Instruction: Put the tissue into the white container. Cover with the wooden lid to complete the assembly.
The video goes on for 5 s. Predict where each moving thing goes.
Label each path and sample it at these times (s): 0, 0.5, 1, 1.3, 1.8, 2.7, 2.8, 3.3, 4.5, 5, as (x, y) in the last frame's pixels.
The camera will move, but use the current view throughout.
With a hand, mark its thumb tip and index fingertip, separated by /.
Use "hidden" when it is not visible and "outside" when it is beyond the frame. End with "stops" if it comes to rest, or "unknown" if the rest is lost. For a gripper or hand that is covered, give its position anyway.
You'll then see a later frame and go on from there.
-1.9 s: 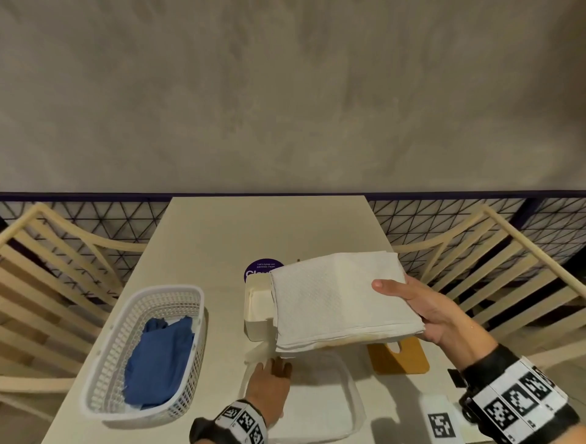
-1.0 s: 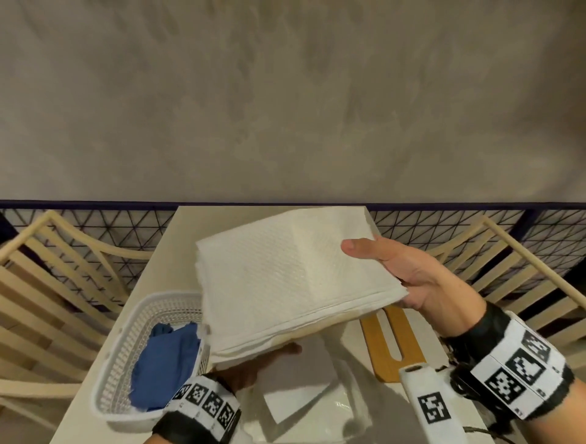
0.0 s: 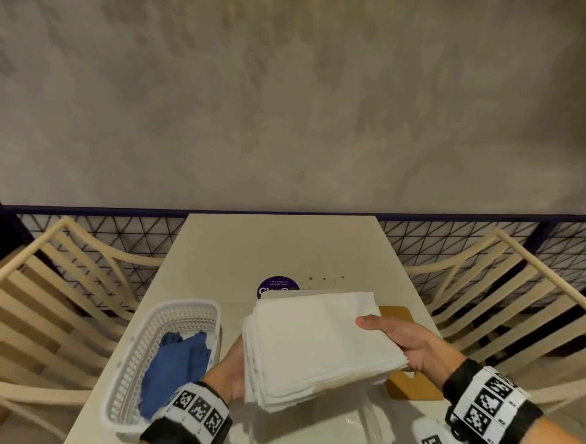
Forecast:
stack of white tissues: (316, 346) (317, 316) (312, 294) (310, 298) (308, 301) (305, 304) (306, 305) (307, 306) (312, 301) (312, 301)
slotted wooden lid: (406, 359) (406, 359) (406, 359) (406, 359) (406, 359) (406, 359) (406, 359) (406, 359) (438, 321) (411, 304)
left hand: (291, 333)/(295, 358) (283, 302)/(280, 311) (278, 286)/(260, 291) (277, 294)/(267, 297) (276, 300)/(260, 285) (276, 332)/(285, 300) (277, 334)/(286, 300) (276, 333)/(288, 299) (320, 331)/(310, 296) (305, 290)/(305, 287)
right hand: (357, 337)/(343, 326) (341, 312)/(339, 313) (335, 298)/(341, 289) (334, 303)/(340, 293) (328, 302)/(338, 299) (342, 322)/(320, 296) (341, 322)/(318, 295) (338, 321)/(316, 297) (435, 337)/(438, 316) (367, 297)/(367, 266)

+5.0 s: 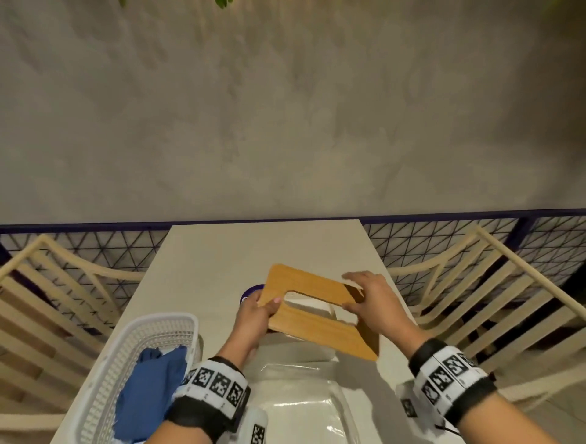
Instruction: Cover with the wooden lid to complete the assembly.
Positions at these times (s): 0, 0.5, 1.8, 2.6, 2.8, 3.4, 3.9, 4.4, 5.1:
stack of white tissues: (307, 307) (307, 307) (307, 307) (307, 307) (307, 307) (307, 307) (307, 307) (263, 310) (264, 313)
slotted wooden lid: (320, 311) (291, 315) (286, 314) (286, 316) (286, 315) (289, 313) (284, 316) (283, 317) (287, 321)
left hand: (279, 298)/(280, 294) (248, 314)/(244, 315) (247, 325)/(240, 312) (249, 325)/(241, 314) (256, 337)/(251, 298) (254, 342)/(259, 292) (270, 338)/(251, 291) (269, 341)/(251, 297) (269, 343)/(254, 299)
right hand: (341, 302)/(341, 270) (326, 310)/(331, 310) (328, 323)/(329, 310) (326, 322)/(327, 307) (323, 329)/(317, 297) (329, 328)/(318, 293) (296, 311)/(299, 317) (284, 310)/(287, 320) (282, 323)/(278, 323)

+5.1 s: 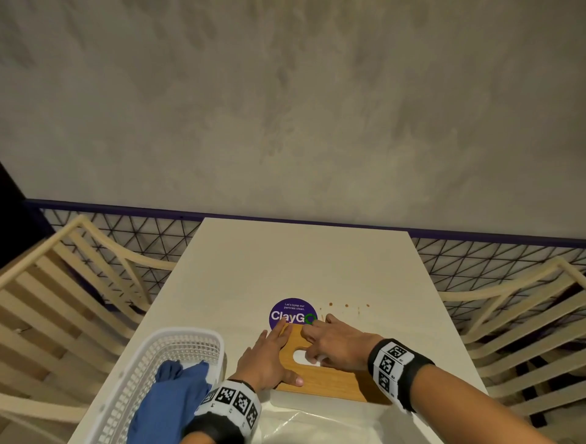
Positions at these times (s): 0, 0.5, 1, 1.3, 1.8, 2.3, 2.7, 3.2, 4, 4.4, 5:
stack of white tissues: (305, 357) (308, 357) (331, 361) (336, 361) (334, 358) (352, 364) (342, 366) (338, 368) (345, 369) (337, 363) (337, 364)
left hand: (303, 382)/(287, 322) (304, 382)/(286, 322) (323, 360)/(309, 341) (314, 339)/(313, 343) (325, 357)/(319, 334) (334, 351)/(338, 330) (325, 334)/(327, 340) (310, 349)/(316, 349) (303, 350)/(311, 350) (327, 363)/(312, 328) (290, 336)/(295, 336)
right hand: (319, 360)/(314, 358) (315, 353)/(324, 358) (328, 343)/(324, 348) (330, 338)/(329, 346) (341, 343)/(333, 351) (340, 337)/(341, 346) (329, 364)/(340, 349) (353, 357)/(343, 349) (367, 354)/(354, 353) (359, 347)/(351, 349) (367, 358)/(362, 357)

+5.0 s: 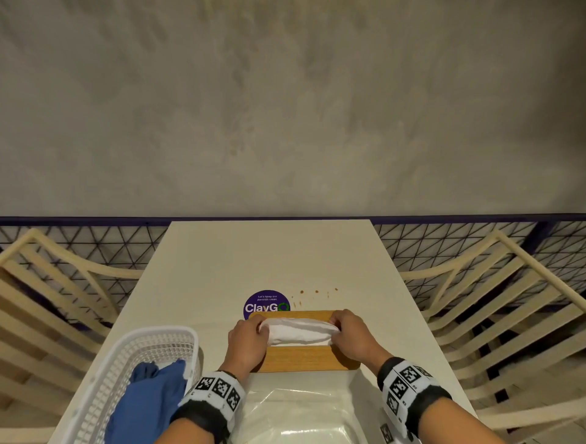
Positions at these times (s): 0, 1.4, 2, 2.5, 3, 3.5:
left hand: (262, 322)/(268, 322) (286, 334)/(271, 315) (264, 338)/(265, 325) (263, 315)/(261, 329) stops
right hand: (334, 333)/(329, 333) (321, 328)/(327, 324) (324, 338)/(327, 330) (333, 324)/(335, 330) (337, 315)/(343, 323) (338, 340)/(340, 320)

